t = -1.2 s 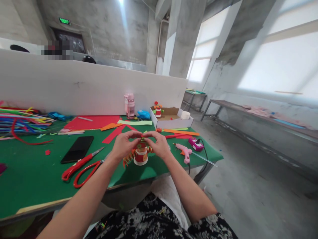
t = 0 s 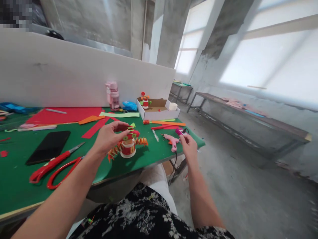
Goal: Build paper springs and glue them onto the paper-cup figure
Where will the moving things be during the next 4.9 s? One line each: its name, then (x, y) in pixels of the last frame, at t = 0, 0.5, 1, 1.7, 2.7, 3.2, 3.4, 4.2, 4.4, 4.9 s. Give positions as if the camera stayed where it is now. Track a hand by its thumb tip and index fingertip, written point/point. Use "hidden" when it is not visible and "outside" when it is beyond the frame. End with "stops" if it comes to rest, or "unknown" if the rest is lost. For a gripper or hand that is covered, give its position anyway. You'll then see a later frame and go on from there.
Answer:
pink hot glue gun: (172, 141) (170, 140) (162, 128) (146, 125) (146, 124) (145, 123) (145, 124) (146, 124) (149, 124) (148, 126)
right hand: (179, 135)/(177, 139) (172, 144)/(175, 148) (165, 132)/(161, 135) (149, 133)/(150, 137) (148, 132)/(148, 133) (148, 132)/(150, 135) (149, 133)/(149, 133) (149, 132)/(150, 135) stops

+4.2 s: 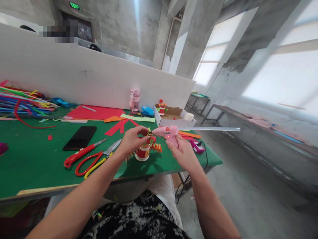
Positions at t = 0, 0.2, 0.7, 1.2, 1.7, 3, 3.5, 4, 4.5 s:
pink hot glue gun: (169, 133) (172, 133) (171, 135) (181, 138) (190, 148) (188, 155) stops
left hand: (150, 136)/(150, 133) (150, 135)/(149, 132) (150, 134)/(148, 132) (149, 134)/(147, 131) (148, 134)/(146, 131) (145, 136)/(147, 129) (141, 136)/(149, 133) (139, 135)/(147, 132) (136, 131)/(141, 125)
right hand: (168, 141)/(167, 143) (169, 140)/(168, 144) (168, 141)/(167, 144) (181, 141)/(179, 144) (188, 149)/(190, 157) (147, 136)/(145, 130) (148, 134)/(147, 129) (147, 134)/(146, 127) (149, 136)/(150, 125)

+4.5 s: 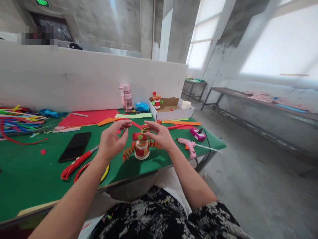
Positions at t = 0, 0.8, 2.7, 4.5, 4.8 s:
paper-cup figure with paper springs: (142, 146) (142, 146) (146, 136) (137, 135) (137, 135)
left hand: (128, 130)/(133, 122) (123, 130)/(123, 122) (122, 163)/(125, 163) unknown
right hand: (144, 133)/(143, 122) (145, 129)/(145, 123) (144, 141)/(146, 133) (143, 140)/(147, 132) (144, 150)/(148, 159)

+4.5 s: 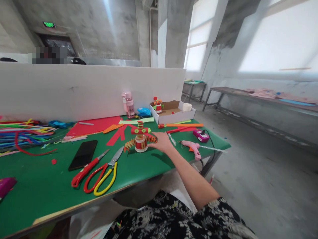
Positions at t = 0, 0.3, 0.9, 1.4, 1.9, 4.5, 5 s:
right hand: (147, 145)/(151, 136) (149, 154)/(154, 163) (154, 135)/(157, 131) (138, 131)/(140, 125) (136, 134)/(135, 127) (143, 143)/(143, 137) (149, 163)/(150, 166)

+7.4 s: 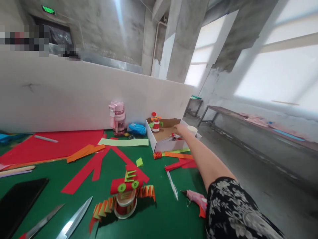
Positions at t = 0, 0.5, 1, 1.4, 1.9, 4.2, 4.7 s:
red bottle cap: (173, 135) (171, 138) (166, 149) outside outside outside outside
right hand: (172, 131)/(173, 128) (166, 129)/(168, 126) (168, 148)/(162, 140) unknown

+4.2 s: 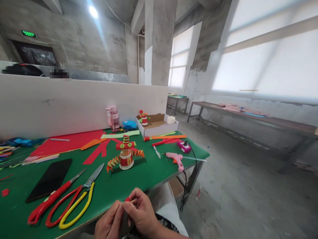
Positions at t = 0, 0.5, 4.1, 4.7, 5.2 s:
red bottle cap: (128, 200) (127, 199) (161, 123) (155, 115) (121, 153)
right hand: (124, 202)/(129, 202) (121, 207)/(126, 202) (158, 121)/(159, 122) (154, 113)/(154, 113) (125, 151)/(123, 148)

